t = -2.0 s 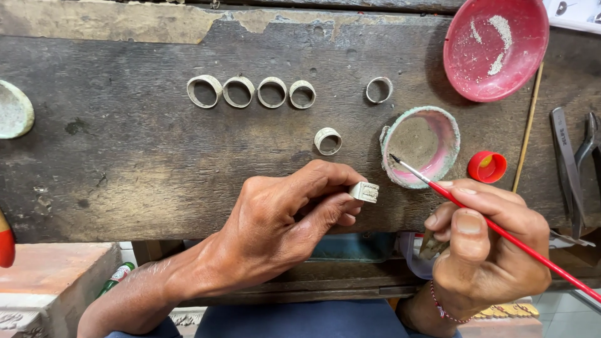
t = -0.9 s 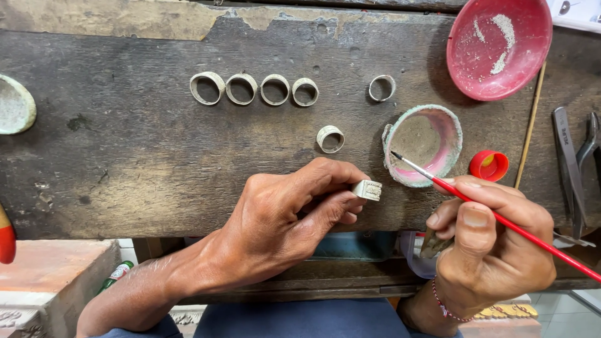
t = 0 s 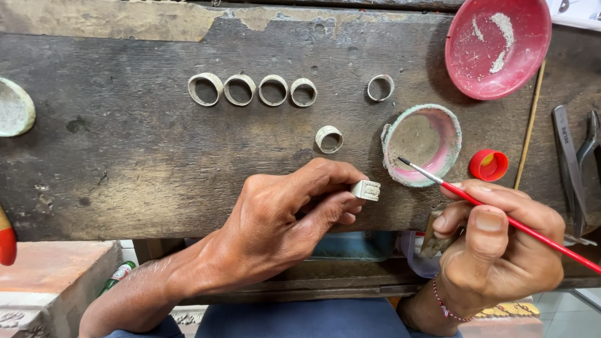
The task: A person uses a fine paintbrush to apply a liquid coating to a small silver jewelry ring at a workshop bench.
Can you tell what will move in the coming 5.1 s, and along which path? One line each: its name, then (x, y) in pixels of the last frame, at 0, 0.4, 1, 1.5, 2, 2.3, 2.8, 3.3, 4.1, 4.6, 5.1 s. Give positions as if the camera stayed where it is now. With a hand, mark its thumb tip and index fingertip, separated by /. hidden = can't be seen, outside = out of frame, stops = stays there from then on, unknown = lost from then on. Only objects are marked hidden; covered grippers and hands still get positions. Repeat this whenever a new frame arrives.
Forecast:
fine red paintbrush: (505, 218) (499, 217) (496, 216) (512, 240) (497, 255) (493, 254) (495, 253) (494, 252) (496, 254) (496, 255) (512, 229)
right hand: (491, 204)/(482, 195) (487, 204)/(479, 196) (484, 203)/(476, 198) (501, 228)/(488, 219) (483, 245)/(477, 231) (475, 245)/(474, 228) (481, 243)/(478, 230) (478, 242)/(475, 228) (484, 245)/(480, 235) (483, 245)/(479, 233) (491, 211)/(489, 202)

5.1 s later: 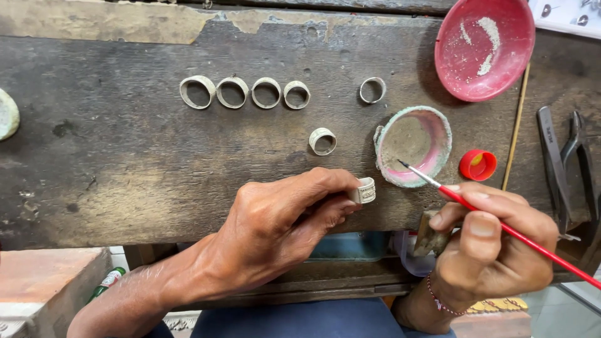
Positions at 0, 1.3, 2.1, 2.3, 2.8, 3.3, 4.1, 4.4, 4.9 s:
fine red paintbrush: (502, 226) (499, 225) (497, 210) (492, 205) (488, 202) (493, 205) (493, 206) (488, 201) (489, 201)
right hand: (482, 209)/(479, 201) (502, 221)/(485, 213) (482, 196)/(471, 184) (474, 191)/(466, 181) (471, 187)/(466, 181) (490, 203)/(481, 191) (482, 194)/(469, 180) (476, 188)/(464, 179) (483, 191)/(466, 179)

